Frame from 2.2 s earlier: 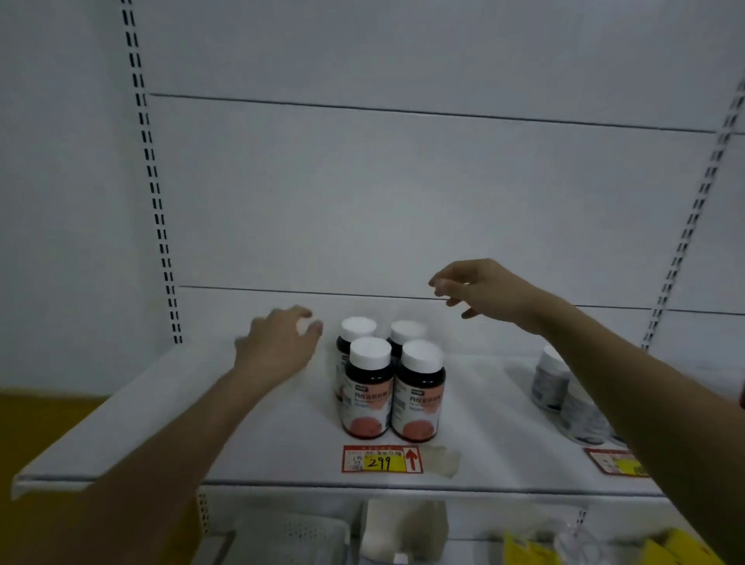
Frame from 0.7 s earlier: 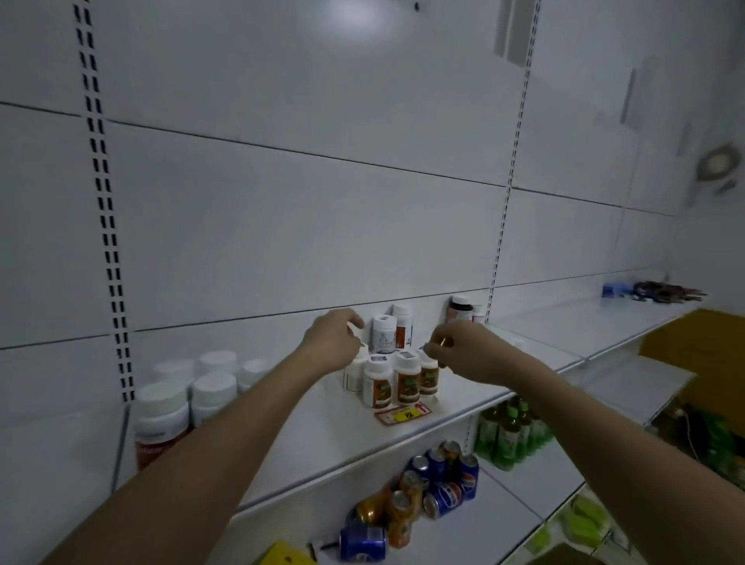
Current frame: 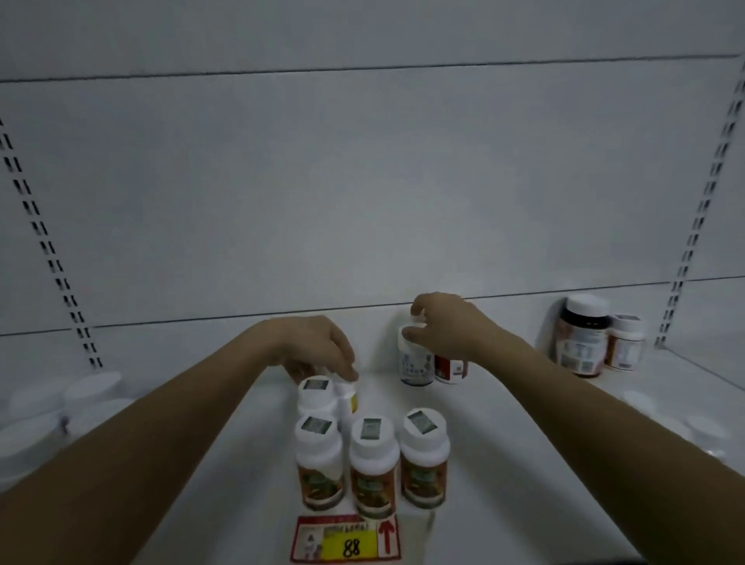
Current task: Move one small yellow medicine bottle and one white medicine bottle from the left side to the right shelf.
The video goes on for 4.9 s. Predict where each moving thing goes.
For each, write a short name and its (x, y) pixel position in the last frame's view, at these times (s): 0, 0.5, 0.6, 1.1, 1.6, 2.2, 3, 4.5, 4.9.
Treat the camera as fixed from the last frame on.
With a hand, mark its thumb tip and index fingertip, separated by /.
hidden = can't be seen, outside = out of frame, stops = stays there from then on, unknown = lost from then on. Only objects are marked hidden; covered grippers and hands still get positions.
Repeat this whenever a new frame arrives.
small yellow-label medicine bottle: (346, 396) (349, 397) (348, 395) (376, 271) (612, 287) (695, 380) (673, 409) stops
white medicine bottle: (416, 356) (410, 358) (409, 360) (468, 267) (659, 285) (743, 327) (684, 305) outside outside
left hand: (356, 379)/(352, 367) (357, 390)/(353, 379) (361, 385)/(345, 378) (376, 244)/(392, 234) (598, 270)/(620, 249) (694, 374)/(696, 357) (704, 281)/(639, 263) outside outside
right hand: (402, 327)/(414, 314) (399, 342)/(413, 333) (399, 345)/(411, 337) (461, 241)/(459, 211) (688, 268)/(640, 229) outside/(730, 288) (708, 283)/(674, 259) outside outside

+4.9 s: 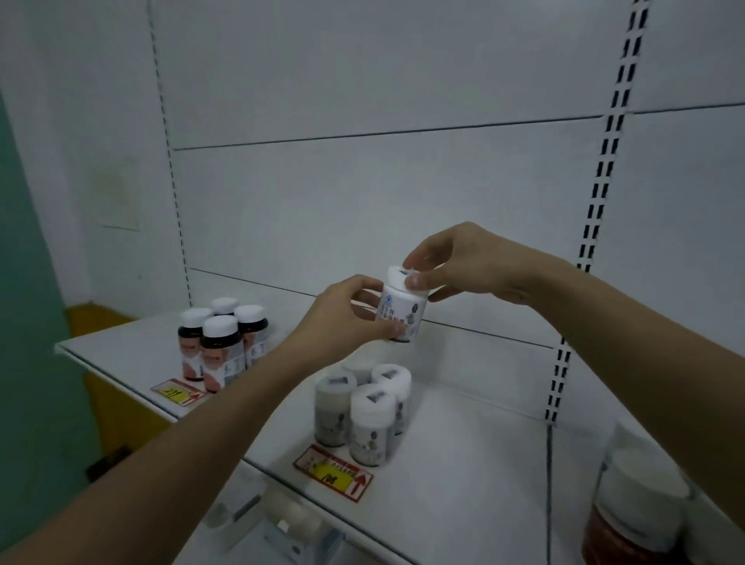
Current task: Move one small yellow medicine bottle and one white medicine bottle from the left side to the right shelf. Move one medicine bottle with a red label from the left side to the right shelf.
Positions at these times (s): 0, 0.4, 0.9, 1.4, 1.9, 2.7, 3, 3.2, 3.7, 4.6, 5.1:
white medicine bottle: (402, 304) (421, 347) (413, 370) (408, 378) stops
left hand: (404, 326)/(390, 289) (329, 367)/(337, 365) (334, 388)/(337, 388) (333, 326)/(341, 326) outside outside outside outside unknown
right hand: (409, 282)/(406, 272) (414, 330)/(419, 321) (414, 367)/(409, 360) (432, 327)/(432, 332) outside unknown

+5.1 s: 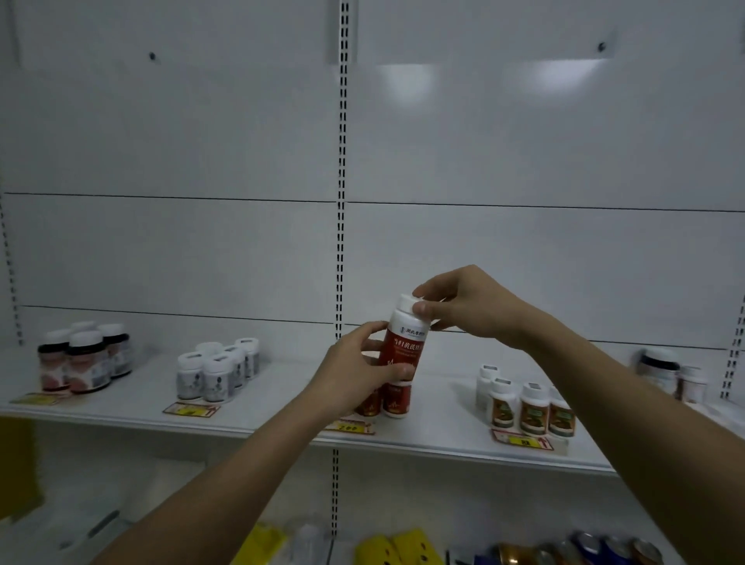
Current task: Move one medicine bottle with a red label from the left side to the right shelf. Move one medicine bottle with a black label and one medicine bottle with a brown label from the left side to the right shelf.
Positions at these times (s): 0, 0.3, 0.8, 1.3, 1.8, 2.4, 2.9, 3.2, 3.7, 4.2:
red-label white medicine bottle: (404, 339) (416, 310) (406, 347) (403, 367) stops
black medicine bottle with pink label: (658, 372) (658, 372) (658, 372) (658, 372) (658, 372) (658, 372) (658, 372) (658, 372) (660, 376) (687, 339)
brown-label white medicine bottle: (691, 386) (691, 386) (691, 386) (691, 386) (691, 386) (691, 386) (691, 386) (691, 386) (693, 384) (741, 363)
left hand: (411, 365)/(390, 320) (317, 352)/(320, 344) (320, 392)/(316, 382) (316, 390)/(315, 385) (393, 364)/(392, 366) (743, 488)/(721, 480) outside (733, 393)/(717, 385) (688, 366)/(658, 343) (715, 330)/(687, 306)
right hand: (417, 304)/(414, 296) (420, 284)/(422, 278) (404, 337)/(406, 330) (406, 343)/(406, 342) (463, 370)/(472, 388) outside outside outside (687, 365)/(685, 359) (741, 343)/(730, 338)

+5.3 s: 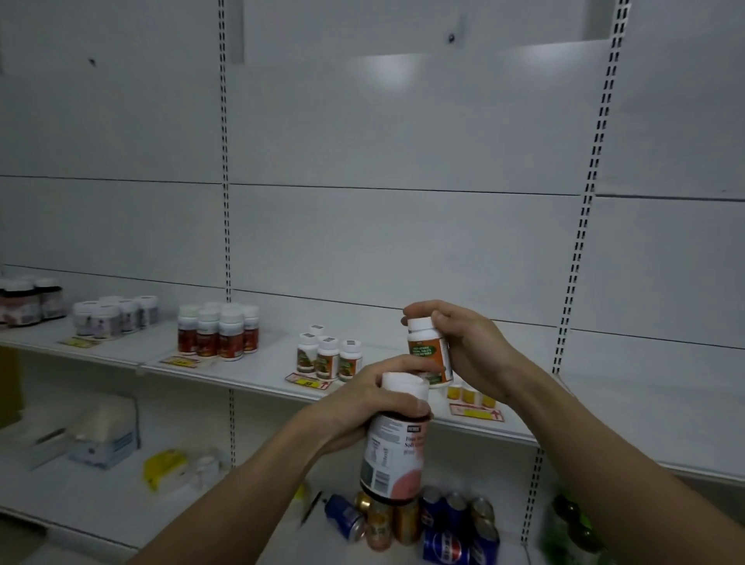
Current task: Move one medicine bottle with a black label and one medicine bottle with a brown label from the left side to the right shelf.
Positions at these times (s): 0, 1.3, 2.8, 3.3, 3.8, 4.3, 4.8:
black medicine bottle with pink label: (396, 439) (293, 312) (156, 278) (8, 271) (13, 259) (72, 266) (75, 284)
brown-label white medicine bottle: (428, 352) (342, 328) hidden hidden hidden hidden hidden
left hand: (431, 410)/(445, 370) (296, 278)/(302, 282) (149, 294)/(147, 263) outside outside outside (16, 309)/(31, 307)
right hand: (433, 317)/(405, 315) (342, 317)/(343, 315) (146, 246)/(152, 242) outside outside/(10, 230) (58, 248)/(70, 246) (64, 273)/(72, 272)

